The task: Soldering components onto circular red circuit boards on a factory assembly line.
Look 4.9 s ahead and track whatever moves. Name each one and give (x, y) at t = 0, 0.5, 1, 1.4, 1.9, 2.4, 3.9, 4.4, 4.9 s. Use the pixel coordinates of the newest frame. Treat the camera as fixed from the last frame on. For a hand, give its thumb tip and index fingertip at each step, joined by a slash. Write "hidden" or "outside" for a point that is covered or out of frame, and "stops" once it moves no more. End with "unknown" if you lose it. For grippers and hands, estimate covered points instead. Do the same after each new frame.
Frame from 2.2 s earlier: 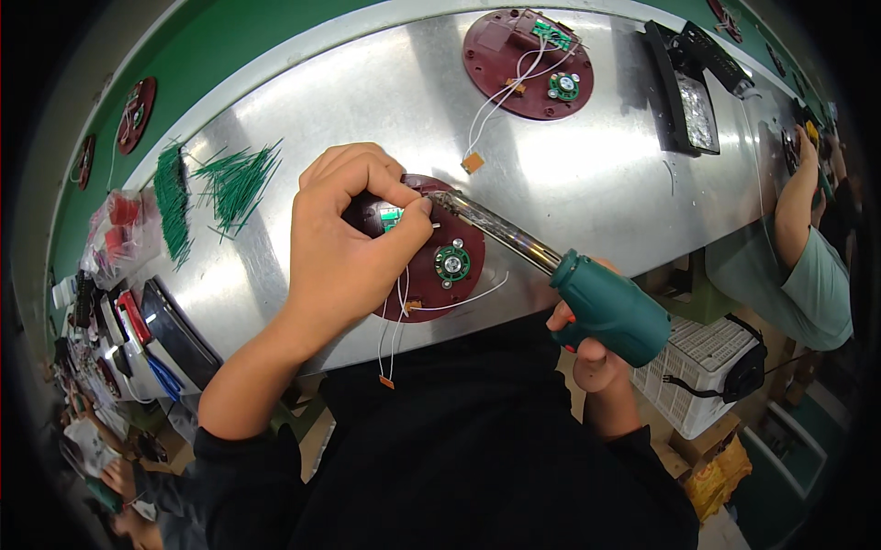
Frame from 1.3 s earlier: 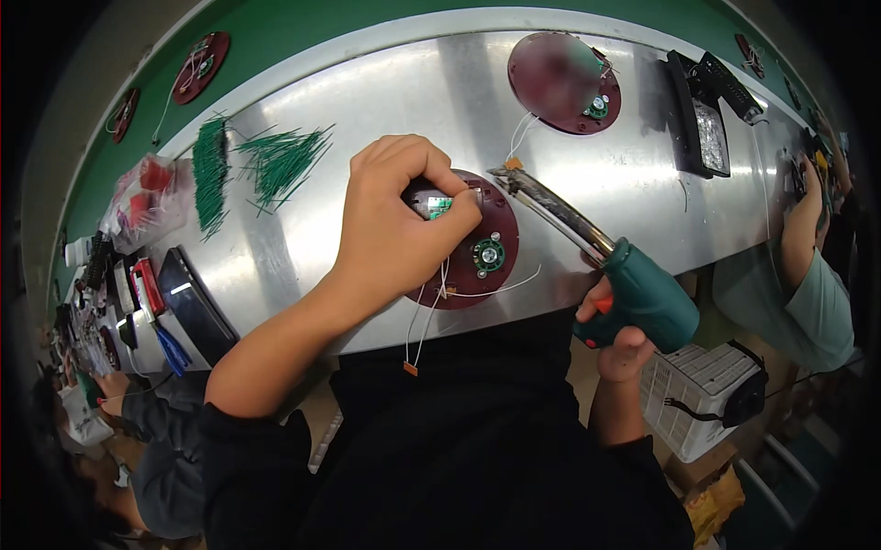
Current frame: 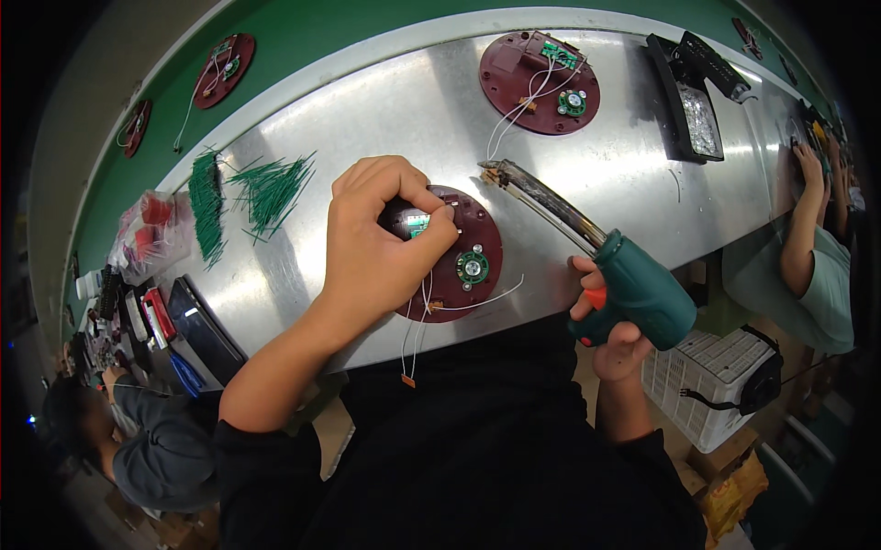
teal soldering gun: (630, 279) (621, 280) (635, 275) (607, 282) (600, 283) (623, 265) (654, 258) (653, 252) (652, 249)
round red circuit board: (438, 253) (438, 254) (436, 252) (434, 253) (435, 254) (431, 256) (436, 253) (274, 135) outside
left hand: (443, 218)/(423, 213) (443, 216)/(425, 214) (439, 216)/(419, 212) (439, 215)/(421, 213) (441, 218)/(421, 213) (439, 213)/(419, 208) (441, 233)/(428, 206) (336, 215)/(321, 68) (295, 21)/outside
right hand: (632, 345)/(586, 269) (624, 346)/(582, 270) (642, 334)/(588, 269) (589, 334)/(579, 288) (585, 335)/(573, 297) (628, 320)/(585, 265) (657, 310)/(607, 252) (663, 300)/(619, 253) (660, 295)/(621, 241)

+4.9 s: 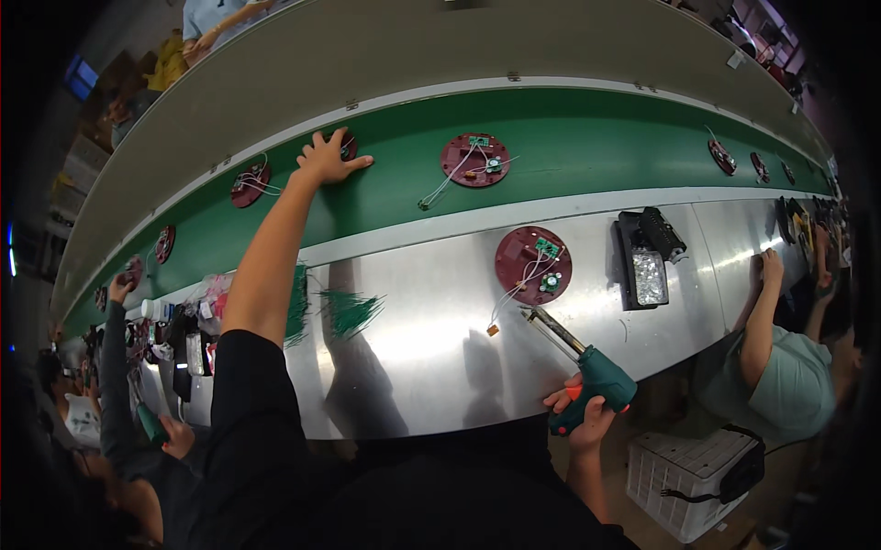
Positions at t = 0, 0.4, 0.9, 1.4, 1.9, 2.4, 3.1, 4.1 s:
teal soldering gun: (600, 373) (600, 372) (610, 378) (636, 357) hidden hidden (549, 383) (554, 390)
round red circuit board: (337, 147) (351, 147) (253, 202) stops
round red circuit board: (475, 158) (475, 158) (503, 154) (444, 232) (429, 292) (430, 301) stops
round red circuit board: hidden hidden hidden hidden hidden (448, 382) (385, 388) (392, 385)
left hand: (368, 164)/(339, 128) (375, 155)/(348, 127) (520, 176)/(506, 125) (487, 242)/(470, 176) (480, 314)/(431, 232) (463, 407)/(437, 348) (397, 377)/(369, 341) (293, 201)/(264, 180)
right hand: (601, 403)/(581, 368) (605, 402)/(578, 374) (614, 409)/(580, 380) (642, 387)/(603, 373) (602, 347)/(569, 349) (565, 341)/(544, 336) (553, 417)/(532, 387) (548, 421)/(530, 387)

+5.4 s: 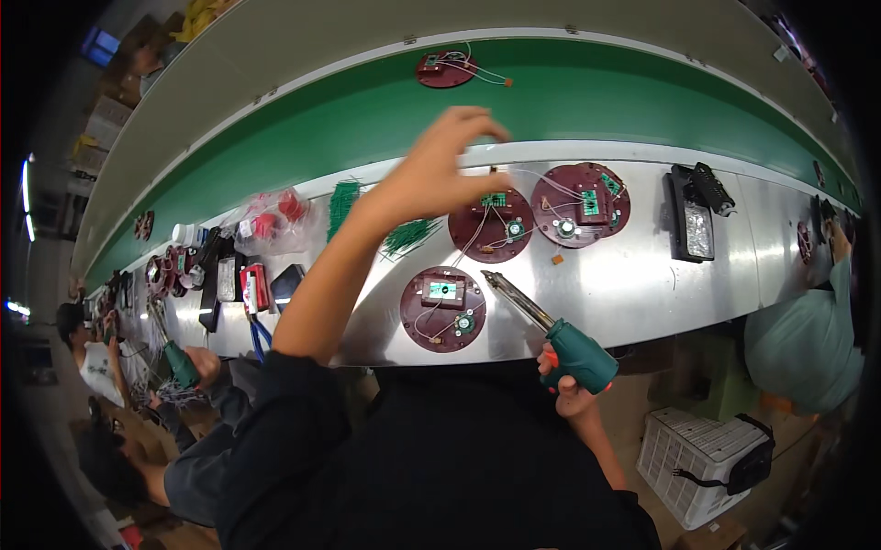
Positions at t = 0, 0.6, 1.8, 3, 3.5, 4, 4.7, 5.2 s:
teal soldering gun: (574, 349) (587, 343) (552, 352) (585, 341) (588, 348) (565, 351) (562, 351) (576, 343)
left hand: (509, 196)/(507, 147) (434, 235)/(431, 229) (443, 292)/(435, 256) (446, 296)/(448, 277) (460, 297)/(456, 291) (451, 296)/(447, 294) stops
right hand: (565, 385)/(546, 346) (584, 381)/(556, 342) (534, 384)/(533, 354) (573, 374)/(555, 340) (578, 380)/(561, 337) (548, 374)/(539, 364) (537, 390)/(539, 351) (553, 379)/(544, 353)

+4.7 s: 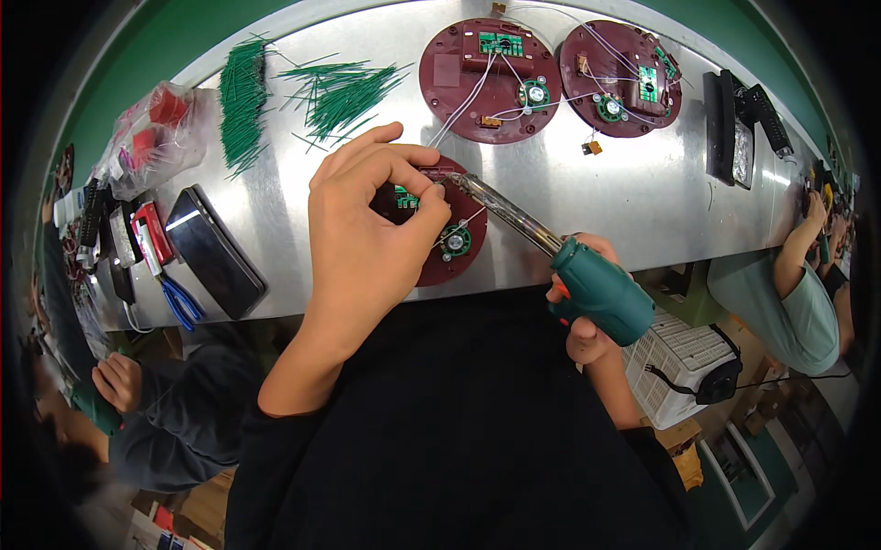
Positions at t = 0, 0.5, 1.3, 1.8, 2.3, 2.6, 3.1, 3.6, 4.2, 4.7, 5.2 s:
teal soldering gun: (593, 279) (615, 273) (624, 273) (649, 269) (673, 266) (670, 251) (656, 241) (656, 239) (640, 279) (609, 280) (615, 278)
round red circuit board: (490, 80) (490, 80) (490, 80) (490, 80) (476, 157) (463, 202) (468, 197) stops
round red circuit board: (421, 220) (421, 220) (453, 222) outside outside stops
left hand: (429, 193)/(421, 195) (430, 192)/(421, 195) (415, 290)/(428, 208) outside (473, 228)/(487, 99) (468, 265)/(442, 156) (310, 160)/(303, 149) (313, 153)/(307, 145) (384, 190)/(367, 170) (438, 171)/(414, 131) (438, 174)/(420, 136)
right hand: (567, 341)/(553, 268) (593, 330)/(562, 273) (627, 326)/(570, 259) (653, 318)/(594, 257) (677, 315)/(614, 258) (685, 304)/(619, 252) (672, 292)/(603, 246) (670, 291)/(597, 244) (627, 332)/(583, 257) (579, 322)/(563, 279) (586, 324)/(567, 267)

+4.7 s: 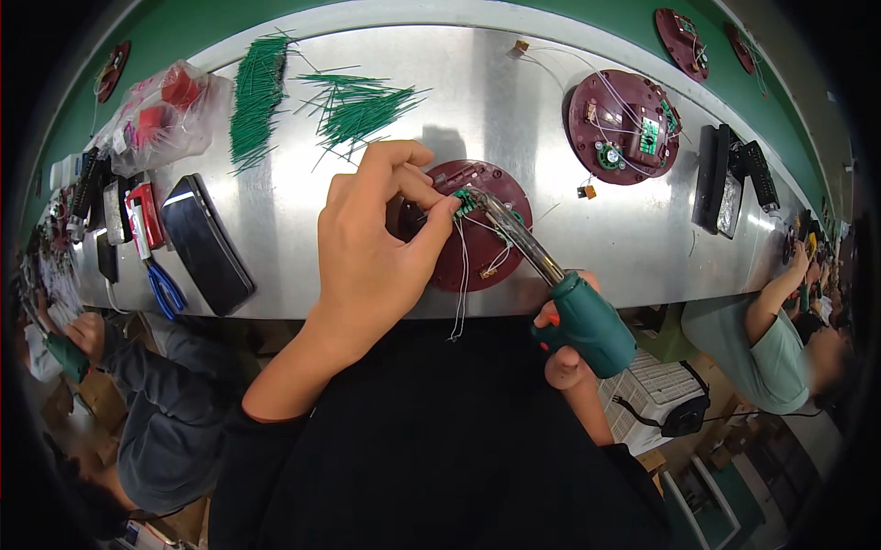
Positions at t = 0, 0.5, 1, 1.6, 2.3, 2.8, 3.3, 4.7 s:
teal soldering gun: (588, 316) (593, 315) (618, 307) (622, 304) (635, 318) (602, 317) (612, 314) (626, 302)
round red circuit board: (465, 225) (465, 225) (463, 235) (450, 247) (454, 252) (455, 252) hidden (462, 251)
left hand: (440, 198)/(423, 157) (439, 200)/(428, 162) (442, 207)/(443, 162) (415, 231)/(411, 217) (479, 232)/(466, 230) (466, 224)/(455, 226) unknown
right hand: (556, 353)/(543, 311) (563, 356)/(549, 300) (608, 358)/(562, 290) (611, 357)/(570, 283) (621, 369)/(577, 294) (588, 359)/(558, 317) (595, 357)/(566, 297) (621, 349)/(580, 282)

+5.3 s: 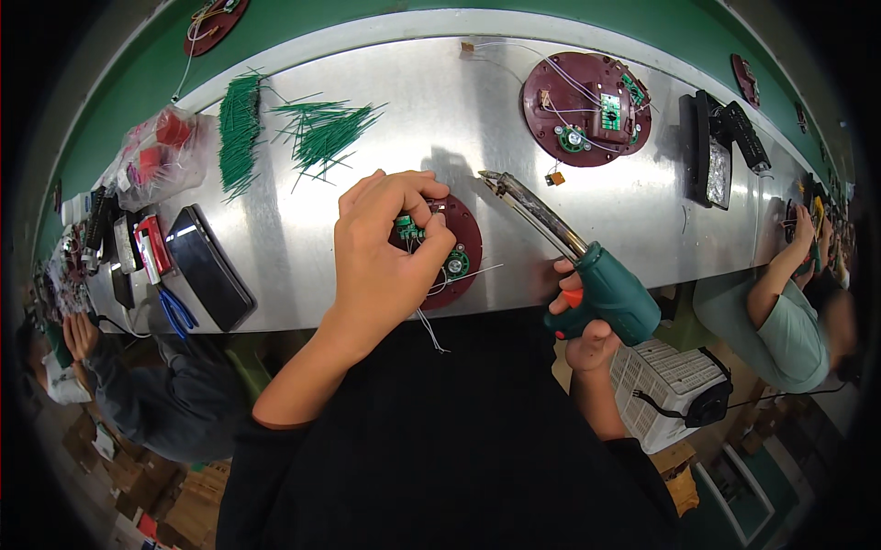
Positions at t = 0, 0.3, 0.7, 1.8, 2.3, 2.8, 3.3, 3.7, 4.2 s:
teal soldering gun: (611, 286) (609, 285) (616, 281) (684, 332) (628, 267) (572, 232) (600, 250) (580, 296) (563, 308)
round red circuit board: (421, 250) (415, 247) (418, 255) outside stops
round red circuit board: (581, 110) (581, 110) (581, 110) (586, 110) (396, 244) (411, 238) stops
left hand: (435, 219)/(422, 223) (431, 220)/(417, 224) (438, 316)/(456, 201) (564, 171)/(606, 74) (443, 284)/(386, 195) (332, 171)/(326, 156) (335, 161)/(331, 151) (371, 207)/(369, 197) (407, 227)/(398, 200)
right hand: (603, 336)/(566, 272) (601, 334)/(567, 268) (614, 327)/(571, 272) (673, 369)/(646, 309) (638, 315)/(573, 257) (566, 275)/(517, 224) (599, 299)/(541, 236) (565, 346)/(538, 274) (543, 343)/(526, 304)

